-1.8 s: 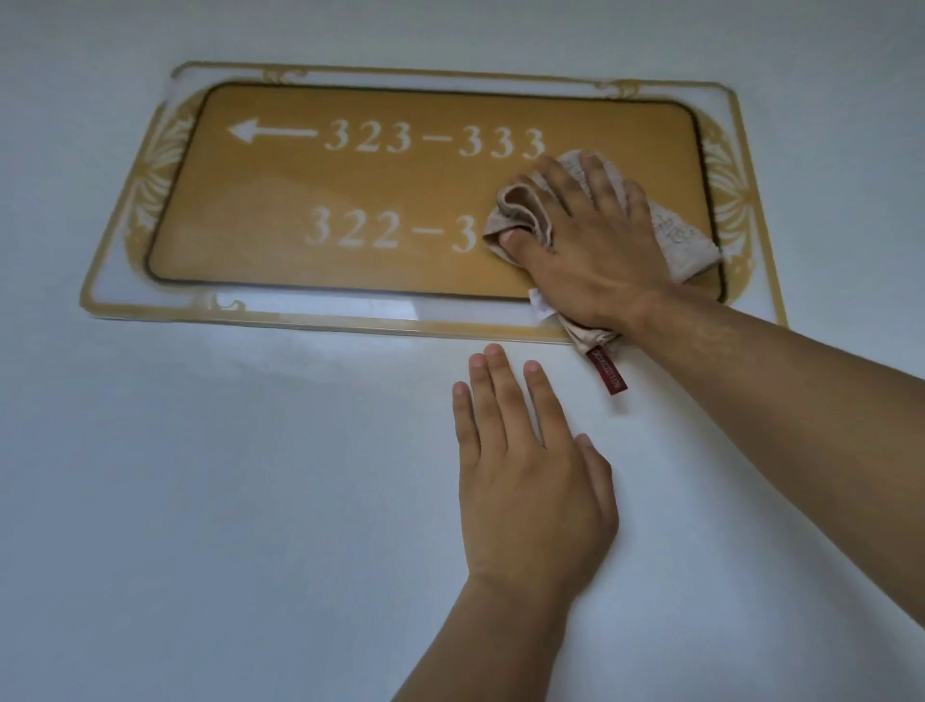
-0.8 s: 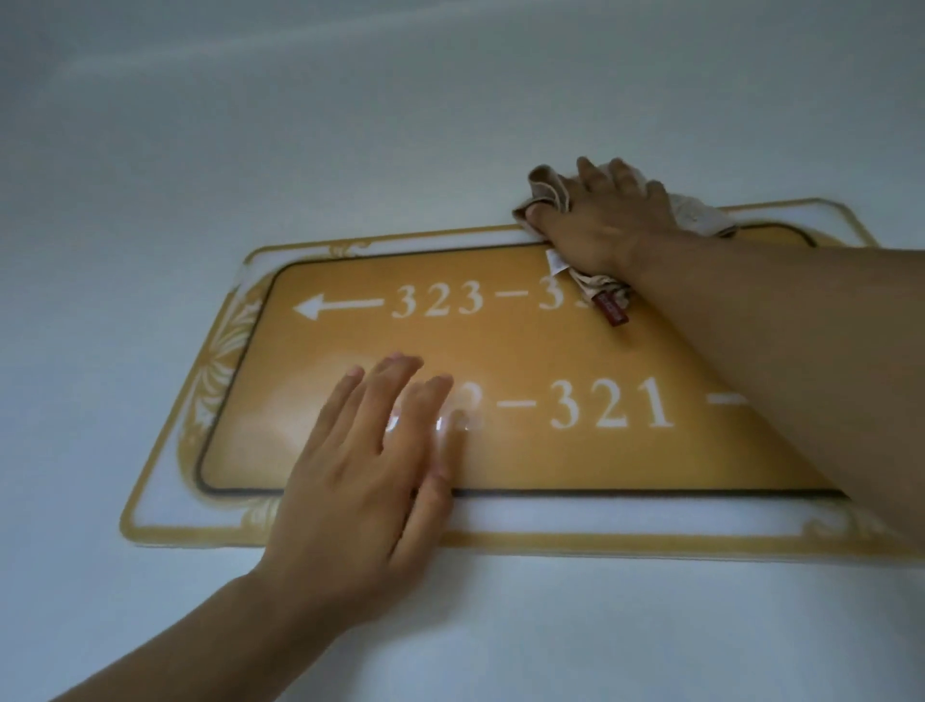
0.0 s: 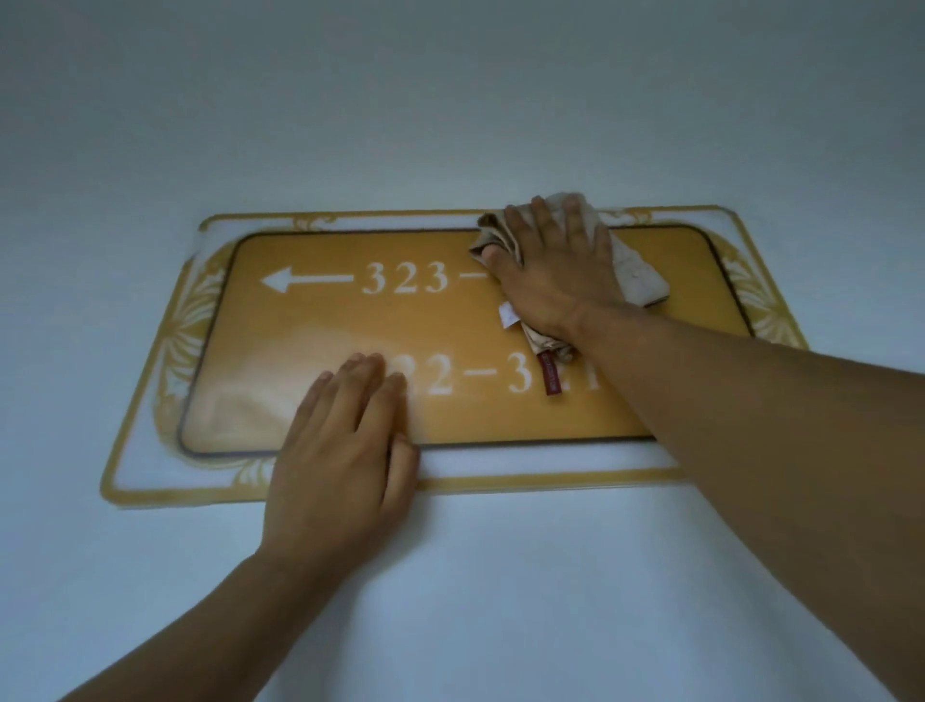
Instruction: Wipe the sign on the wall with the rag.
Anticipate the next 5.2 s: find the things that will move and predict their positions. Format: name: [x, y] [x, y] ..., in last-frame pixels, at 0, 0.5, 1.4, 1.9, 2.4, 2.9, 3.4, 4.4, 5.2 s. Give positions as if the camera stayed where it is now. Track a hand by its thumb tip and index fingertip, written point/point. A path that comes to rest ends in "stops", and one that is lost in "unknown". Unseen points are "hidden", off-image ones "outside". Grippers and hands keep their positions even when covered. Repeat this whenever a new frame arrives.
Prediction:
beige rag with red tag: [567, 269] [556, 395] [484, 328] [442, 214] [439, 213] [424, 267] [389, 358] [308, 364] [296, 228]
left hand: [394, 436]/[389, 389] [377, 503]/[375, 434] [314, 568]/[341, 483] [142, 451]/[144, 382] [145, 453]/[149, 385] [149, 459]/[145, 391] [149, 462]/[139, 395] [146, 463]/[145, 429] [149, 267]/[130, 301]
right hand: [492, 247]/[514, 206] [469, 385]/[488, 317] [394, 313]/[416, 266] [361, 199]/[389, 172] [353, 203]/[384, 166] [339, 251]/[376, 209] [298, 352]/[334, 291] [208, 362]/[243, 303] [197, 220]/[238, 188]

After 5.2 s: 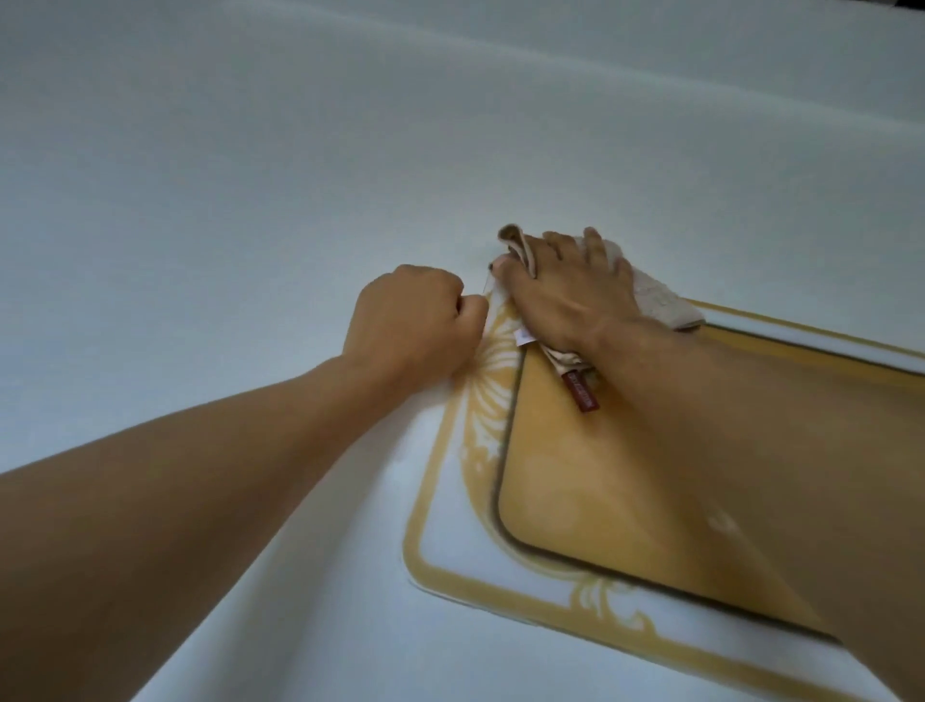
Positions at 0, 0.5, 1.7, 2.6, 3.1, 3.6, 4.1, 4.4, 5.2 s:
beige rag with red tag: [585, 292] [570, 282] [555, 400] [519, 595] [527, 534] [541, 319] [543, 284] [540, 287] [542, 360]
left hand: [463, 298]/[433, 327] [438, 306]/[430, 295] [362, 462]/[371, 384] outside [270, 607]/[299, 469] [482, 350]/[467, 301] [487, 297]/[465, 287] [481, 310]/[465, 268] [441, 432]/[427, 357]
right hand: [502, 261]/[524, 237] [486, 247]/[512, 228] [446, 366]/[483, 317] [381, 561]/[424, 462] [394, 537]/[414, 428] [462, 291]/[461, 253] [465, 256]/[476, 236] [459, 265]/[470, 231] [445, 347]/[467, 288]

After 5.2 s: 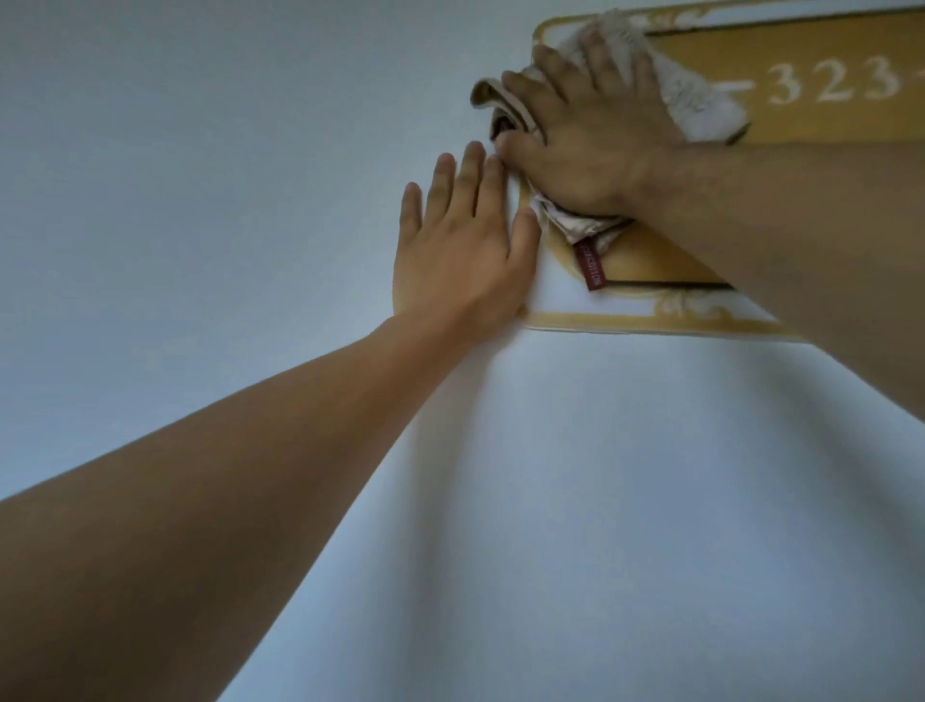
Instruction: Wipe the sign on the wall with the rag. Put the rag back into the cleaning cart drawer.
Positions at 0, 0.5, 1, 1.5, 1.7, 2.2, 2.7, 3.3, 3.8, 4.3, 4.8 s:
beige rag with red tag: [607, 119] [615, 164] [611, 187] [606, 275] [602, 298] [629, 320] [611, 321] [620, 345] outside hidden hidden
left hand: [522, 209]/[492, 149] [507, 233]/[489, 172] [498, 259]/[480, 198] [491, 322]/[469, 258] [498, 344]/[468, 268] [535, 195]/[470, 192] [533, 249]/[507, 266] [545, 236]/[523, 237] outside unknown
right hand: [508, 132]/[514, 65] [512, 177]/[519, 104] [506, 211]/[520, 125] [511, 266]/[512, 188] [501, 305]/[504, 217] [564, 219]/[518, 230] [561, 237]/[594, 131] [592, 240]/[631, 205] outside unknown

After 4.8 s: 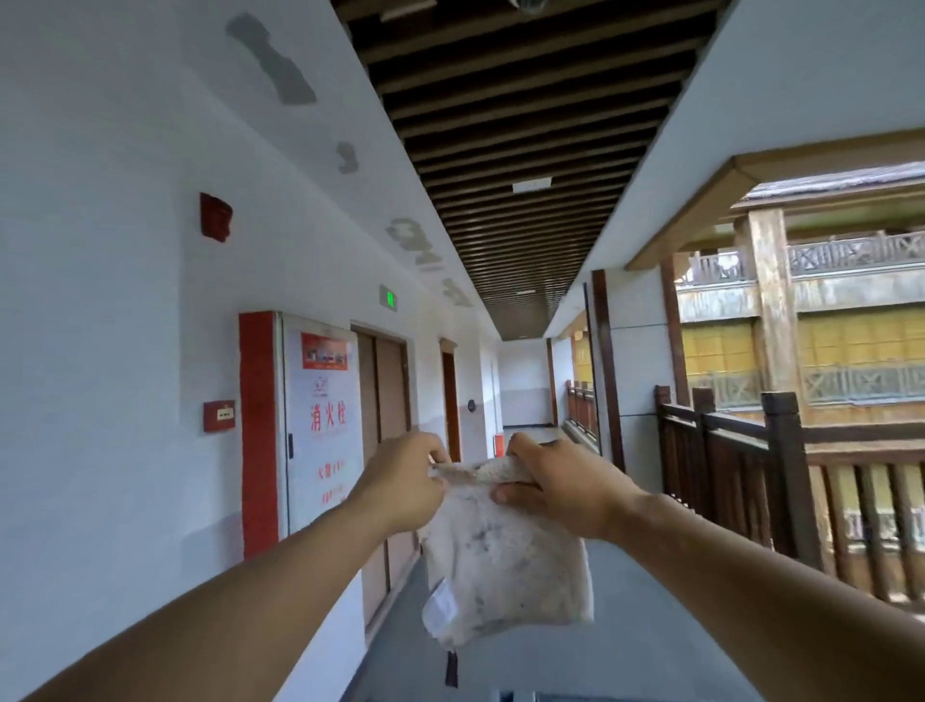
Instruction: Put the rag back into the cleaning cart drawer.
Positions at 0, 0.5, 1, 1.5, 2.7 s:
beige rag with red tag: [503, 550] [590, 636] outside outside outside
left hand: [439, 476]/[450, 471] [536, 596]/[545, 594] [559, 682]/[562, 683] outside outside
right hand: [493, 485]/[515, 465] [579, 600]/[594, 578] outside outside outside

